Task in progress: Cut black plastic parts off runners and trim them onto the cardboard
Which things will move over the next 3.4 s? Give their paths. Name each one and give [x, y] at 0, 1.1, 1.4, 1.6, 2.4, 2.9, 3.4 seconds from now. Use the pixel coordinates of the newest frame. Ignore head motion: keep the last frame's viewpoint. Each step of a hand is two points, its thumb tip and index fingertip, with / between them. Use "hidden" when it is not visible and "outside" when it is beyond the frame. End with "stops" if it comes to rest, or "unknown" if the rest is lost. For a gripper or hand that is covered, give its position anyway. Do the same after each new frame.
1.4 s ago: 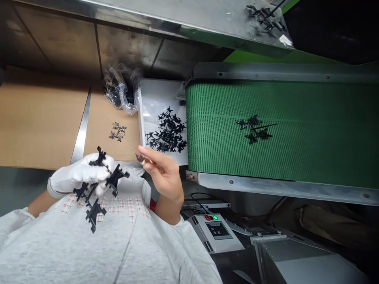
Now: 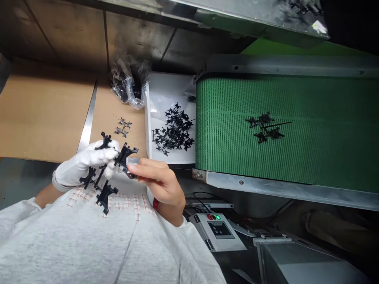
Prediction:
black plastic runner: [104, 170] [108, 160] [109, 160] [110, 159] [107, 150] [108, 144] [129, 126]
metal utility knife: [130, 171] [130, 179] [135, 179] [132, 180] [126, 181] [137, 165] [143, 142]
left hand: [118, 149]/[105, 164] [124, 140]/[111, 156] unknown
right hand: [139, 175]/[125, 169] [136, 177]/[119, 172] [141, 182]/[126, 171] [138, 185]/[124, 173] [132, 187]/[120, 174] [136, 168]/[128, 154] [129, 136]/[129, 136]

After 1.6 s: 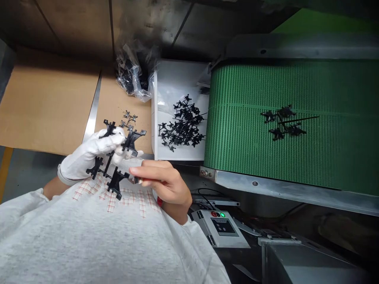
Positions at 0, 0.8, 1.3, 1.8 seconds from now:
black plastic runner: [111, 156] [108, 146] [110, 139] [133, 120]
metal utility knife: [135, 179] [129, 179] [141, 162] [149, 137]
left hand: [129, 136]/[112, 150] [120, 123]/[111, 133] [116, 119]/[114, 129] [144, 135]/[138, 118]
right hand: [141, 183]/[126, 172] [134, 185]/[121, 172] [140, 165]/[131, 151] [133, 130]/[133, 130]

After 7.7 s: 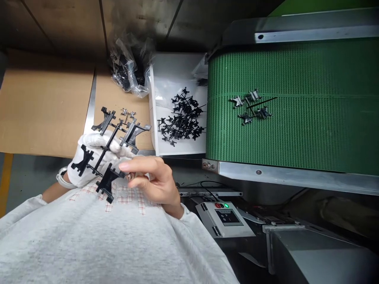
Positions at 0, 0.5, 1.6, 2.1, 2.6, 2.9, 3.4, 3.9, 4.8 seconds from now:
black plastic runner: hidden [104, 134] [119, 140] [125, 141] [133, 147] [126, 151] [119, 133] [123, 143] [129, 143]
metal utility knife: [130, 177] [130, 185] [164, 156] [159, 151] [160, 146] [159, 148] [149, 154] [154, 146] [147, 144]
bunch of black plastic parts: hidden hidden [141, 141] [158, 132] [148, 137] [152, 134] [136, 140] [144, 134] [142, 138]
right hand: [123, 192]/[118, 168] [123, 198]/[117, 169] [140, 147]/[138, 141] [154, 132]/[154, 135] [138, 136]/[143, 139] [148, 134]/[152, 139] [142, 140]/[138, 143] [138, 135]/[142, 138] [133, 135]/[140, 138]

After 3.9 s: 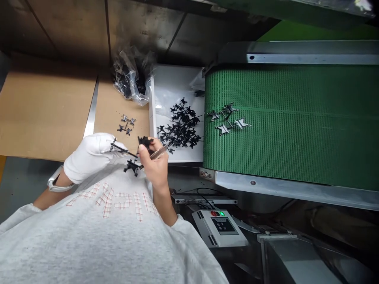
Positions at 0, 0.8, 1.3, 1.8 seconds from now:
black plastic runner: [124, 151] [130, 151] [85, 118] [76, 118]
metal utility knife: [155, 155] [148, 152] [147, 162] [143, 158]
left hand: [122, 152]/[126, 149] [122, 148]/[127, 150] [82, 121]/[83, 120] [79, 117]/[75, 113]

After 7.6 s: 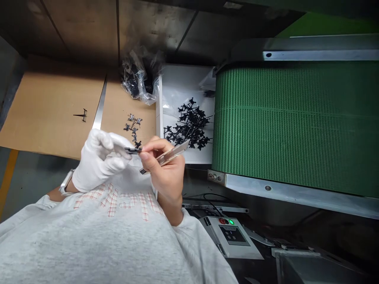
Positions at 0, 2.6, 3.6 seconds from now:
metal utility knife: [166, 156] [137, 167] [141, 161]
black plastic part: [133, 150] [127, 161] [130, 158]
right hand: [135, 152]/[136, 154] [128, 173]/[127, 152] [127, 163]/[120, 143]

